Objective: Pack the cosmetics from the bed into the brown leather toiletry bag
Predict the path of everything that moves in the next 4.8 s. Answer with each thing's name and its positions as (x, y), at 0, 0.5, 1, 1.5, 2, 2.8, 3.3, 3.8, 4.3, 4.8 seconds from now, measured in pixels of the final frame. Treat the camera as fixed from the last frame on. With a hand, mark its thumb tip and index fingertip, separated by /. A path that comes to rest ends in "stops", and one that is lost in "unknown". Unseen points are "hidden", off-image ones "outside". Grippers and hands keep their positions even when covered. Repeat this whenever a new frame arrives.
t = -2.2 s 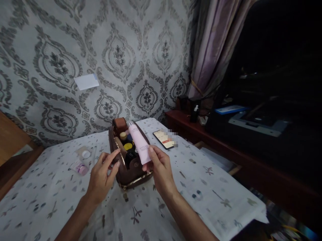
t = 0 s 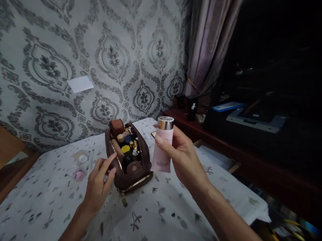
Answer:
pale pink tube with silver cap: (164, 145) (133, 139) (121, 131) (117, 133) (117, 138) (115, 142) (121, 147) stops
left hand: (114, 167)/(116, 154) (113, 166)/(116, 154) (113, 167)/(116, 154) (113, 167)/(116, 154) (113, 167)/(116, 153) (113, 168)/(116, 154) (109, 167)/(108, 153) (80, 160)/(79, 155) (83, 161)/(81, 154) (82, 164)/(83, 157)
right hand: (156, 136)/(155, 131) (130, 136)/(138, 134) (121, 129)/(125, 128) (113, 135)/(117, 131) (116, 143)/(116, 135) (119, 146)/(118, 149) unknown

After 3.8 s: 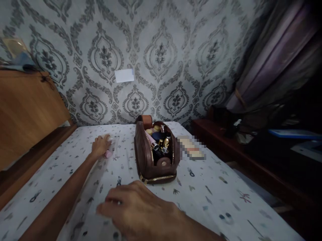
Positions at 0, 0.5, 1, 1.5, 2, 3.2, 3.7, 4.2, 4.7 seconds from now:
cream tube with white cap: (110, 139) (110, 139) (110, 139) (110, 139) (110, 139) (114, 144) (124, 168) stops
small pink and white printed tube: (108, 154) (108, 154) (108, 154) (106, 164) (109, 161) (106, 162) stops
left hand: (111, 141)/(109, 136) (112, 142)/(110, 136) (111, 145)/(111, 139) (104, 155)/(106, 154) (111, 164)/(112, 160) (115, 150)/(113, 140) (124, 185)/(125, 166) (125, 187)/(119, 162) (125, 188)/(119, 162)

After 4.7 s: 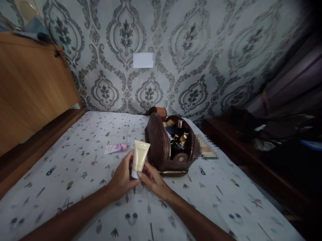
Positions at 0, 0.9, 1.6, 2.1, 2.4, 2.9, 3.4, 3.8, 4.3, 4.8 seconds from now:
cream tube with white cap: (139, 158) (139, 159) (139, 160) (138, 160) (139, 161) (141, 156) (193, 126) (185, 121) (174, 121) (169, 122)
left hand: (138, 177)/(133, 151) (140, 177)/(132, 151) (139, 177)/(132, 151) (135, 176)/(130, 152) (137, 174)/(131, 152) (138, 174)/(133, 154) (138, 170)/(135, 154) (139, 169)/(137, 155) (140, 173)/(138, 158) (140, 174)/(140, 160)
right hand: (137, 173)/(132, 159) (135, 178)/(132, 162) (135, 178)/(132, 164) (134, 180)/(134, 162) (137, 181)/(140, 158) (143, 181)/(143, 157) (191, 149)/(197, 129) (188, 131)/(191, 127) (179, 127)/(178, 122) (179, 132)/(173, 125)

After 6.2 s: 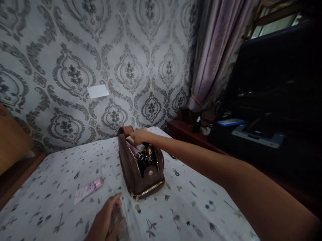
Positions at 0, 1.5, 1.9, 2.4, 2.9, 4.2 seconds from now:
cream tube with white cap: (131, 139) (135, 143) stops
small pink and white printed tube: (89, 189) (89, 189) (89, 189) (87, 189) (91, 193) (155, 135)
left hand: (119, 215)/(120, 196) (121, 217)/(123, 198) (93, 189)/(96, 182) (84, 195)/(84, 189) (90, 197)/(92, 190) (93, 194)/(92, 184)
right hand: (135, 146)/(133, 141) (133, 143)/(133, 141) (136, 138)/(133, 138) (104, 198)/(94, 196) unknown

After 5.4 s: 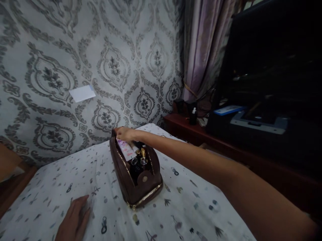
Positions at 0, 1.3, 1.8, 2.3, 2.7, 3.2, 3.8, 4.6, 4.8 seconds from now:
left hand: (88, 209)/(89, 198) (111, 140)/(111, 136) unknown
right hand: (119, 138)/(119, 141) (131, 127)/(128, 131) (125, 123)/(127, 132) unknown

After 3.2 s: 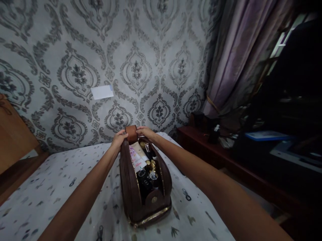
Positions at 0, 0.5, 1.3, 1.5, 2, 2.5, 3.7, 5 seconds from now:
brown leather toiletry bag: (145, 179) (146, 180) (145, 178) (145, 178) (145, 178) (144, 179) (144, 182) (146, 188)
left hand: (129, 134)/(128, 131) (128, 132)/(125, 128) (130, 133)/(128, 126) (131, 134)/(129, 127) (131, 135)/(129, 129) (131, 134)/(131, 132) (130, 138)/(134, 135) (138, 165)/(137, 149)
right hand: (134, 130)/(135, 130) (137, 133)/(135, 128) (135, 130)/(137, 127) (135, 129)/(140, 128) (137, 130)/(139, 128) (137, 130)/(139, 129) (141, 138)/(142, 136) (156, 161)/(148, 158)

